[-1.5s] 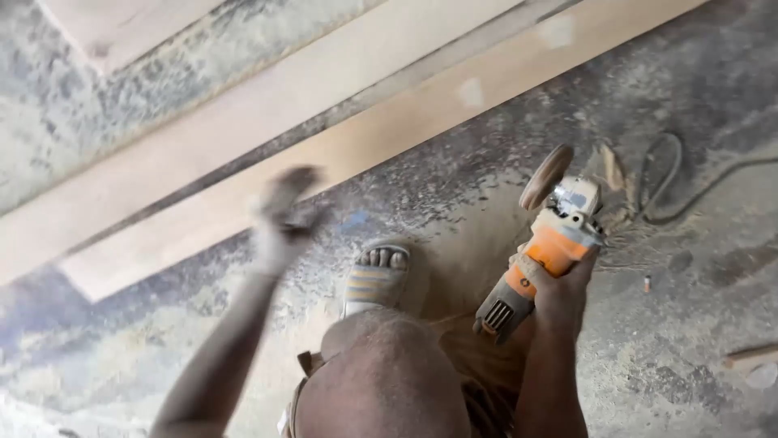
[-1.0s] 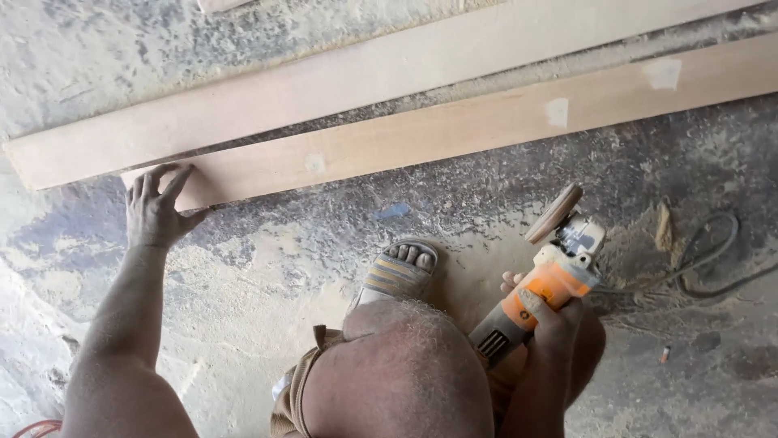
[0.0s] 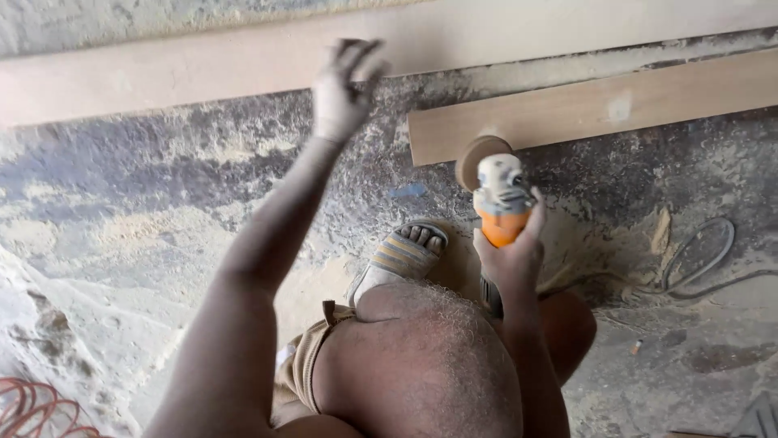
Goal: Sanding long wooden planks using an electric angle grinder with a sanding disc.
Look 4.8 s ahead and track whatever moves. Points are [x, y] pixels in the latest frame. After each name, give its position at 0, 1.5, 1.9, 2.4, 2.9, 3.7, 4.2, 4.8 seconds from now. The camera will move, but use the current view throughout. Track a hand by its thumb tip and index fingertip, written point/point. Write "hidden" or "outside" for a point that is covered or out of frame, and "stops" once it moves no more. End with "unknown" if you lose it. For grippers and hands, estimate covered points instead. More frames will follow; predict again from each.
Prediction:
orange angle grinder with sanding disc: [502, 217] [538, 196] [490, 200] [507, 200] [482, 177] [511, 142] [592, 167] [461, 182]
narrow wooden plank: [602, 106] [602, 106] [602, 106] [602, 106] [602, 106] [602, 106] [550, 116] [554, 117]
left hand: [384, 63]/[381, 41] [393, 123]/[386, 107] [341, 124]/[346, 117] [402, 128]/[406, 112] [363, 97]/[368, 87] [365, 112]/[374, 100] [446, 168]/[442, 99] [397, 116]/[398, 97]
right hand: [480, 231]/[534, 192] [511, 208]/[581, 155] [475, 215]/[522, 169] [497, 215]/[534, 175] [480, 200]/[506, 151] [501, 171]/[538, 120] [580, 188]/[625, 147] [464, 208]/[487, 159]

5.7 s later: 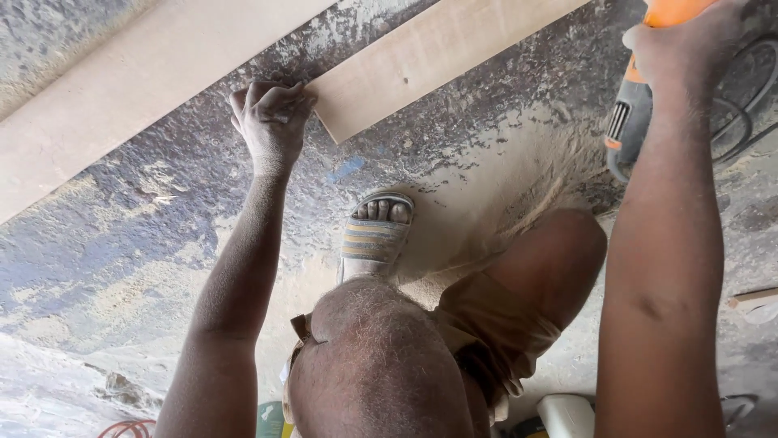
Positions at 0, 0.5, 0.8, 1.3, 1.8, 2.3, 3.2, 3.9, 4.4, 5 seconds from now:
orange angle grinder with sanding disc: [656, 36] [437, 92] [573, 28] [480, 52] [427, 87] [523, 39] [666, 44] [535, 86] [690, 64] [470, 55]
narrow wooden plank: [450, 43] [485, 27] [442, 47] [421, 62] [450, 36] [411, 59] [464, 35] [535, 40] outside [515, 101]
left hand: [316, 93]/[303, 95] [315, 95]/[302, 95] [313, 93]/[301, 96] [301, 91]/[298, 104] [269, 92]/[299, 79] [271, 89]/[299, 78] [398, 78]/[369, 38] [399, 87]/[370, 37] [401, 76]/[378, 32] [296, 74]/[294, 17]
right hand: [635, 30]/[699, 4] [447, 129]/[459, 51] [550, 65]/[605, 27] [472, 98]/[518, 22] [438, 124]/[453, 51] [504, 76]/[554, 22] [640, 55]/[714, 29] [534, 127]/[566, 53] [568, 77]/[620, 17] [473, 102]/[512, 18]

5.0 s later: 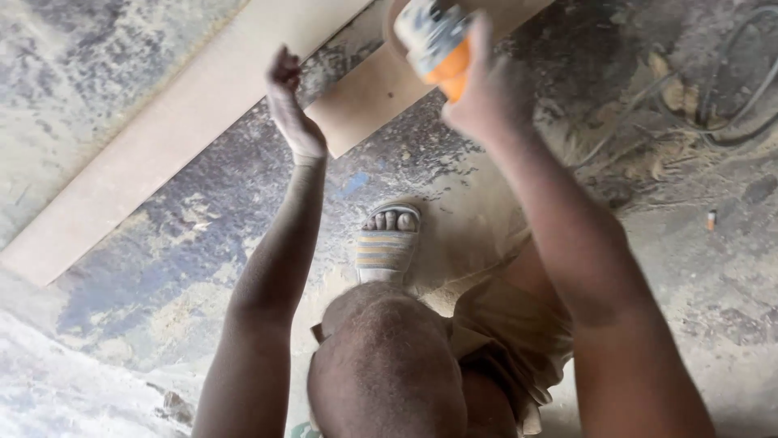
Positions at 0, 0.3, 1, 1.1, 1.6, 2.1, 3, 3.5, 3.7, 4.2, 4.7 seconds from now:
orange angle grinder with sanding disc: [444, 58] [357, 129] [576, 22] [512, 57] [417, 154] [604, 21] [505, 44] [307, 173] [323, 164] [504, 26] [334, 195]
narrow wooden plank: [401, 75] [401, 75] [425, 51] [410, 56] [349, 123] [328, 135] [301, 147] [322, 127] [336, 117] [325, 125] [330, 122]
left hand: [287, 92]/[286, 48] [179, 84]/[198, 27] [408, 109]/[371, 55] [382, 120]/[348, 70] [204, 255]/[152, 232] [182, 222]/[151, 211] [175, 218]/[149, 207] [172, 224]/[148, 213] stops
right hand: [455, 101]/[475, 20] [380, 162]/[371, 94] [557, 69]/outside [511, 95]/outside [430, 175]/[433, 123] [572, 51]/outside [504, 81]/[527, 3] [334, 191]/[313, 143] [347, 181]/[325, 131] [496, 64]/outside [354, 212]/[339, 161]

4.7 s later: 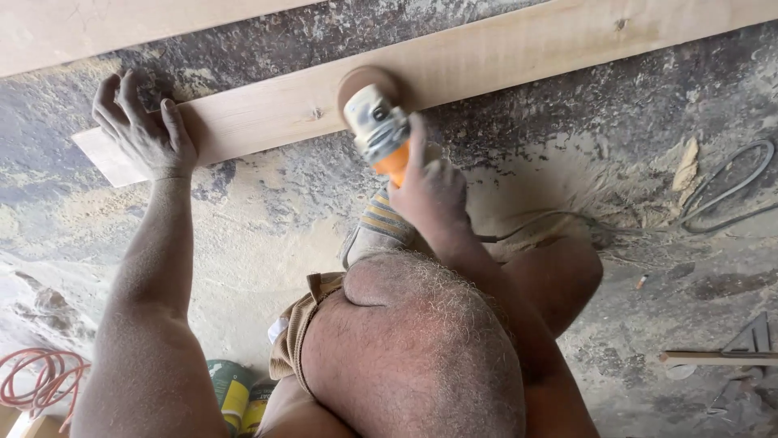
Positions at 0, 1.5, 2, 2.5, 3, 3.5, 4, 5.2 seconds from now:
orange angle grinder with sanding disc: [389, 151] [543, 90] [405, 136] [519, 92] [390, 132] [503, 154] [456, 143] [551, 131]
narrow wooden plank: [425, 71] [388, 69] [431, 60] [415, 68] [418, 59] [418, 59] [418, 59] [417, 70]
left hand: [164, 100]/[133, 71] [161, 99]/[130, 70] [163, 100]/[134, 68] [159, 101]/[127, 73] [423, 209]/[416, 167] [492, 231]/[487, 198] [456, 243]/[452, 206] [131, 137]/[76, 140]
right hand: [398, 177]/[416, 118] [521, 117]/[590, 46] [414, 162]/[426, 97] [504, 119]/[566, 47] [392, 157]/[419, 85] [471, 182]/[510, 152] [445, 179]/[478, 146] [535, 164]/[554, 154]

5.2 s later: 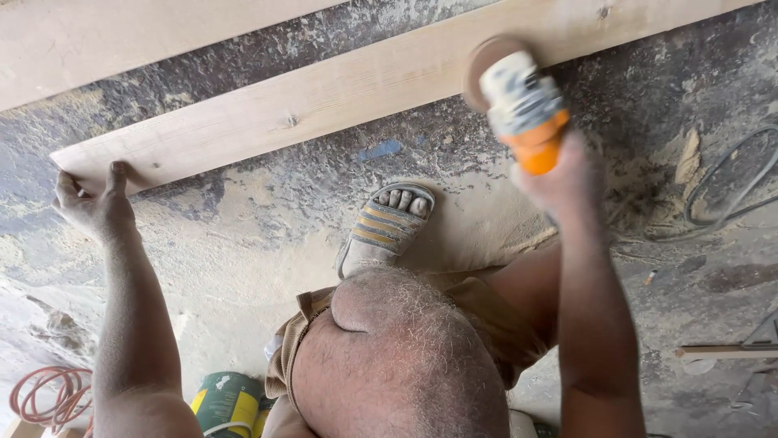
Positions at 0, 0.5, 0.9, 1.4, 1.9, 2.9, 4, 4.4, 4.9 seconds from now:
orange angle grinder with sanding disc: [532, 131] [562, 91] [382, 131] [598, 68] [401, 130] [254, 143] [419, 125] [499, 141] [491, 121]
narrow wooden plank: [395, 75] [389, 78] [407, 69] [404, 71] [474, 50] [471, 48] [460, 55] [354, 94] [335, 101]
left hand: [118, 160]/[65, 167] [120, 159]/[82, 168] [118, 158]/[78, 171] [141, 164]/[116, 173] [191, 127]/[211, 141] [30, 132]/[56, 84] [297, 141]/[275, 78] [127, 189]/[11, 138] [135, 126]/[76, 97]
right hand: [518, 166]/[536, 155] [524, 136]/[559, 112] [398, 175]/[410, 135] [563, 110]/[600, 72] [405, 170]/[424, 145] [286, 190]/[281, 123] [429, 163]/[444, 138] [490, 177]/[519, 144] [473, 160]/[502, 131]

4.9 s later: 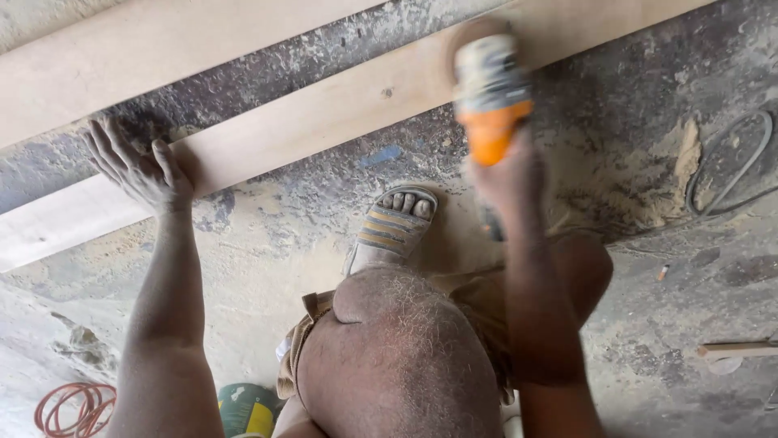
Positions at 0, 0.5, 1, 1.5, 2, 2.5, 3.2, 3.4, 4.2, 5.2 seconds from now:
orange angle grinder with sanding disc: [491, 119] [448, 127] [580, 85] [329, 140] [558, 69] [371, 130] [621, 88] [678, 78] [485, 131] [439, 111]
narrow wooden plank: [340, 109] [337, 109] [339, 108] [364, 99] [342, 106] [324, 115] [346, 106] [346, 104] [340, 110] [344, 110]
left hand: [155, 142]/[102, 118] [154, 140]/[109, 117] [151, 139]/[111, 116] [147, 145]/[106, 124] [149, 139]/[114, 119] [146, 141]/[108, 121] [152, 139]/[114, 120] [150, 137]/[113, 117] [148, 142]/[113, 121] [286, 135]/[243, 82]
right hand: [476, 157]/[502, 128] [450, 161]/[464, 127] [552, 127]/[582, 94] [347, 181]/[350, 137] [533, 120]/[552, 87] [378, 173]/[392, 143] [581, 135]/[611, 107] [630, 93]/[678, 75] [481, 164]/[501, 131] [440, 155]/[460, 128]

